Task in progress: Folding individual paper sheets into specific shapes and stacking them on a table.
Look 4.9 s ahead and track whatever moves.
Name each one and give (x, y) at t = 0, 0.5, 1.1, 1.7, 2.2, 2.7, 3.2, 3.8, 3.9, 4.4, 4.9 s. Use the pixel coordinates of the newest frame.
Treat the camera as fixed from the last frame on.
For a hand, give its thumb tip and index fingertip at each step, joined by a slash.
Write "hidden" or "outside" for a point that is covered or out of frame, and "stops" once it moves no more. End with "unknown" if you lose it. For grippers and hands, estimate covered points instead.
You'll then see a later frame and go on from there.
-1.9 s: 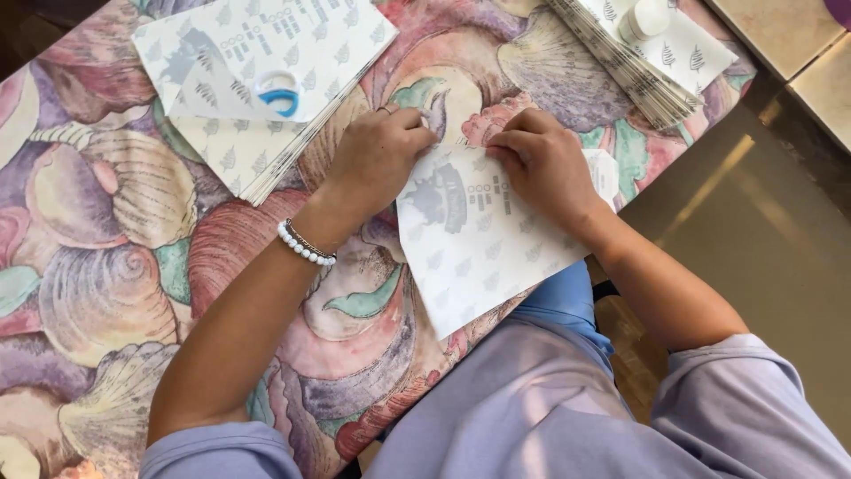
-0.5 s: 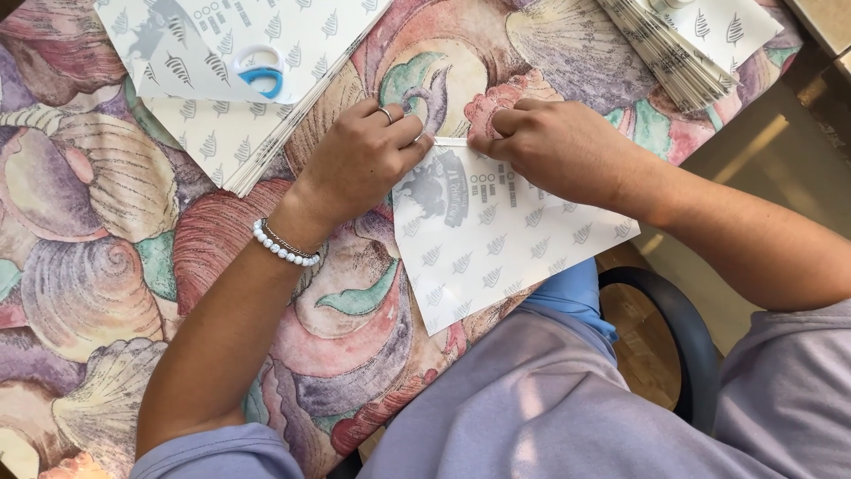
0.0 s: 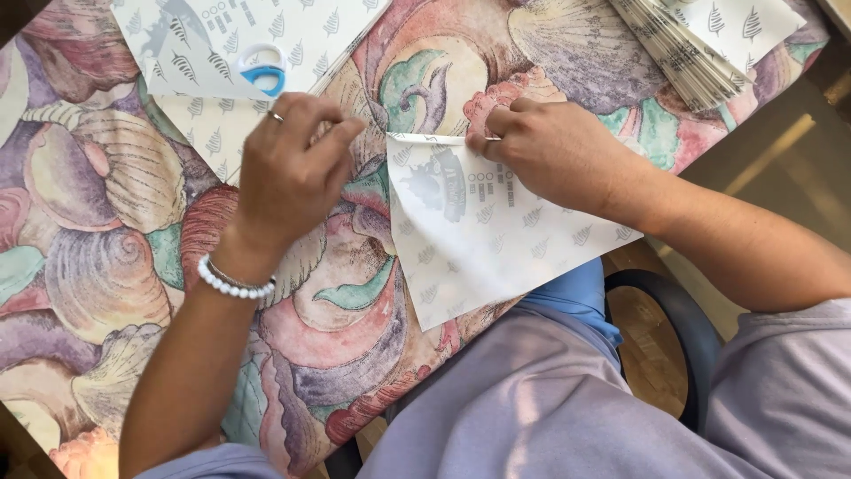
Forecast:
left hand: (355, 129)/(361, 132) (451, 156)/(452, 126) (443, 174)/(461, 130) (443, 180)/(478, 123) (440, 178)/(479, 130) (432, 178)/(485, 133) (447, 174)/(496, 136) (450, 181)/(486, 138) (449, 181)/(489, 137) (458, 176)/(483, 134) (469, 170)/(481, 127)
right hand: (508, 145)/(482, 147) (511, 143)/(474, 135) (568, 133)/(526, 128) (628, 158)/(567, 139) (614, 161)/(547, 139) (609, 160)/(545, 140) (605, 159)/(537, 140) (629, 167)/(614, 160) (614, 162)/(613, 163) (545, 157)/(540, 136) (558, 148)/(540, 139)

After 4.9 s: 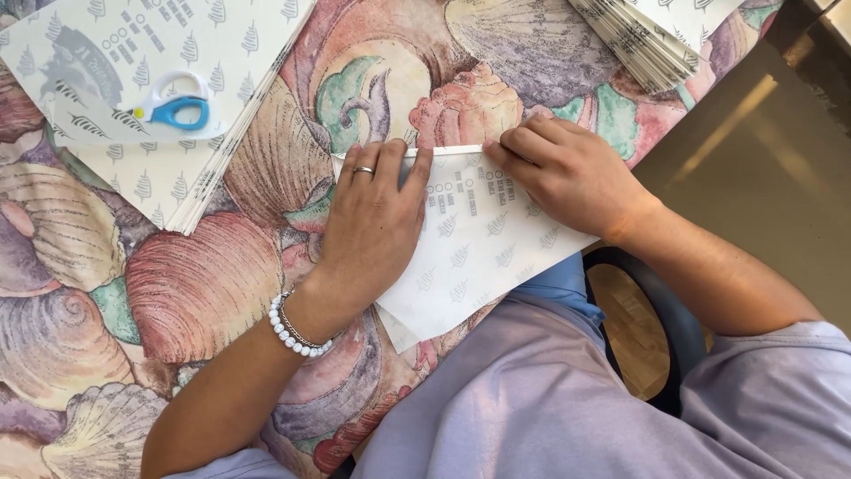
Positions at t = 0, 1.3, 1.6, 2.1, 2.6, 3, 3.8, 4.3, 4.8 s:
white leaf-printed paper sheet: (456, 229) (470, 230) (469, 229) (469, 229) (468, 231) (464, 229) (457, 231) (468, 229) (475, 227)
left hand: (420, 188)/(427, 142) (451, 206)/(481, 140) (453, 201)/(476, 139) (451, 199)/(472, 141) (450, 200)/(470, 145) (428, 204)/(417, 148) (429, 204)/(432, 153) (431, 201)/(434, 156) (489, 182)/(483, 121)
right hand: (511, 153)/(491, 146) (629, 137)/(594, 132) (584, 160)/(600, 110) (581, 154)/(592, 116) (531, 166)/(511, 133) (540, 154)/(533, 139) (477, 173)/(464, 156) (590, 157)/(562, 140) (653, 200)/(673, 158)

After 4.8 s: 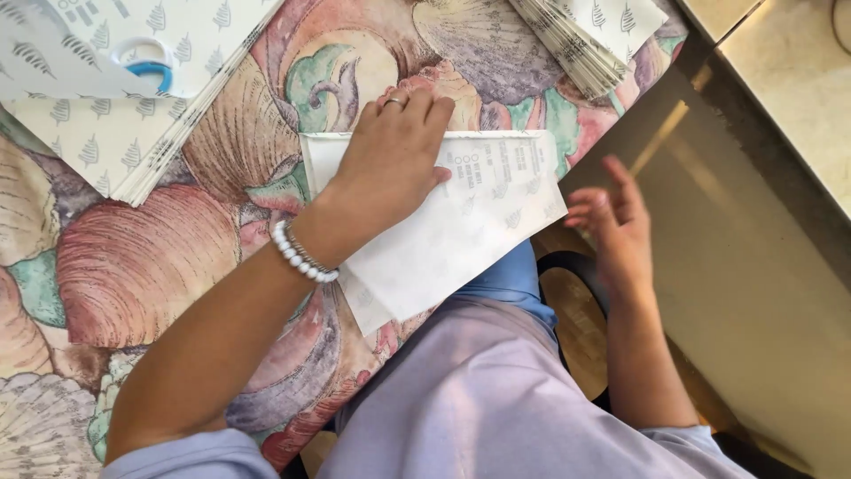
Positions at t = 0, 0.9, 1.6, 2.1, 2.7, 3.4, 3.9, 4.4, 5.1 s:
white leaf-printed paper sheet: (436, 216) (437, 76) (380, 86) (387, 106) (401, 167) (400, 166) (423, 168) (411, 165) (403, 171)
left hand: (449, 174)/(444, 116) (328, 181)/(317, 166) (321, 177)/(304, 131) (346, 221)/(328, 173) (302, 186)/(292, 160) (294, 188)/(298, 183) (330, 253)/(330, 243) (321, 247)/(323, 244) (318, 247)/(323, 246)
right hand: (592, 196)/(608, 163) (482, 125)/(513, 88) (426, 138)/(451, 71) (449, 127)/(464, 82) (374, 120)/(372, 124) (363, 273)/(354, 257) (374, 283)/(362, 268) (362, 232)/(364, 227) (355, 236)/(364, 234)

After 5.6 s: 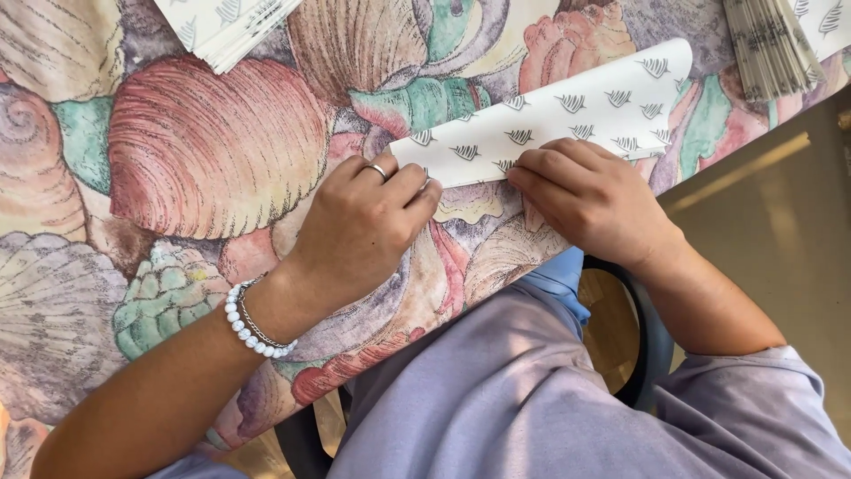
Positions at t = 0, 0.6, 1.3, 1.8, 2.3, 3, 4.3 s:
white leaf-printed paper sheet: (545, 122) (549, 122) (543, 132) (549, 128) (552, 131) (555, 127) (560, 109)
left hand: (426, 191)/(432, 191) (440, 195)/(444, 187) (428, 192)/(443, 184) (409, 197)/(442, 185) (400, 202)/(437, 189) (383, 196)/(434, 188) (402, 203)/(426, 197)
right hand: (520, 177)/(520, 179) (497, 177)/(499, 178) (583, 173)/(579, 163) (619, 169)/(603, 159) (604, 168)/(598, 162) (589, 175)/(576, 160) (465, 175)/(453, 116)

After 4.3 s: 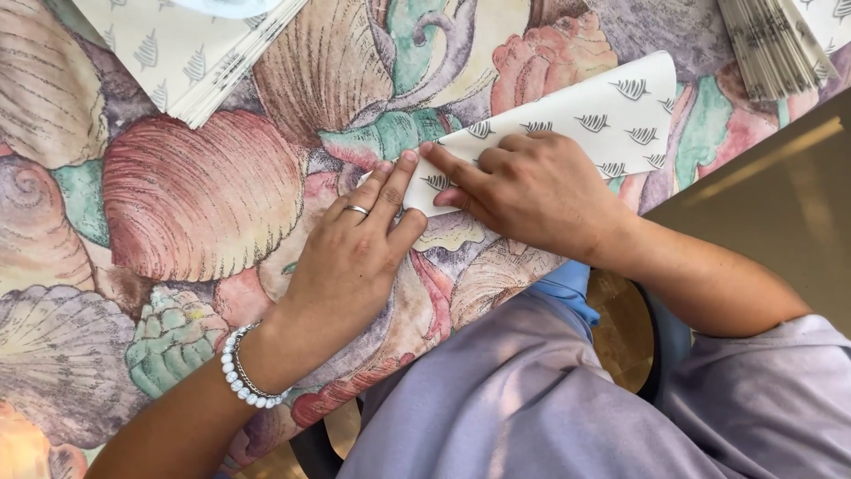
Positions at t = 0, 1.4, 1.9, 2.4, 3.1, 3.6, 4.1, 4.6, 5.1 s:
white leaf-printed paper sheet: (539, 130) (533, 148) (526, 145) (539, 132) (521, 135) (517, 135) (520, 147) (526, 142) (528, 142)
left hand: (383, 236)/(408, 228) (455, 200)/(471, 172) (438, 206)/(478, 177) (419, 216)/(517, 181) (435, 210)/(527, 176) (434, 214)/(531, 178) (424, 219)/(520, 182) (450, 210)/(530, 183) (445, 201)/(489, 192)
right hand: (446, 202)/(431, 143) (609, 193)/(596, 169) (557, 115)/(562, 76) (662, 44)/(688, 4) (607, 52)/(621, 27) (591, 97)/(601, 81) (646, 170)/(670, 150) (588, 176)/(576, 171) (577, 183)/(565, 152)

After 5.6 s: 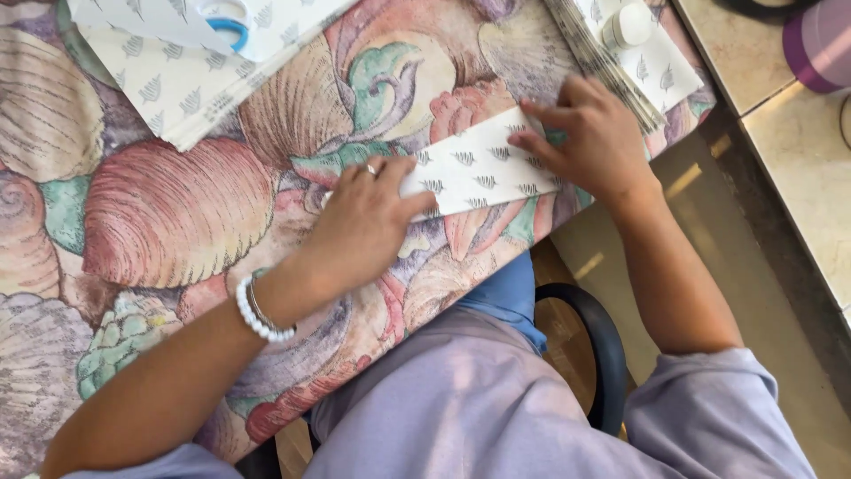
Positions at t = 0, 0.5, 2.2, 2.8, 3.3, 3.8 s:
white leaf-printed paper sheet: (463, 169) (459, 181) hidden hidden (604, 8) (604, 8)
small white jar: (628, 27) (628, 27) hidden (641, 2) (619, 17) (619, 17)
left hand: (394, 211)/(427, 203) (413, 193)/(399, 174) unknown
right hand: (512, 142)/(521, 113) (460, 149)/(475, 146) unknown

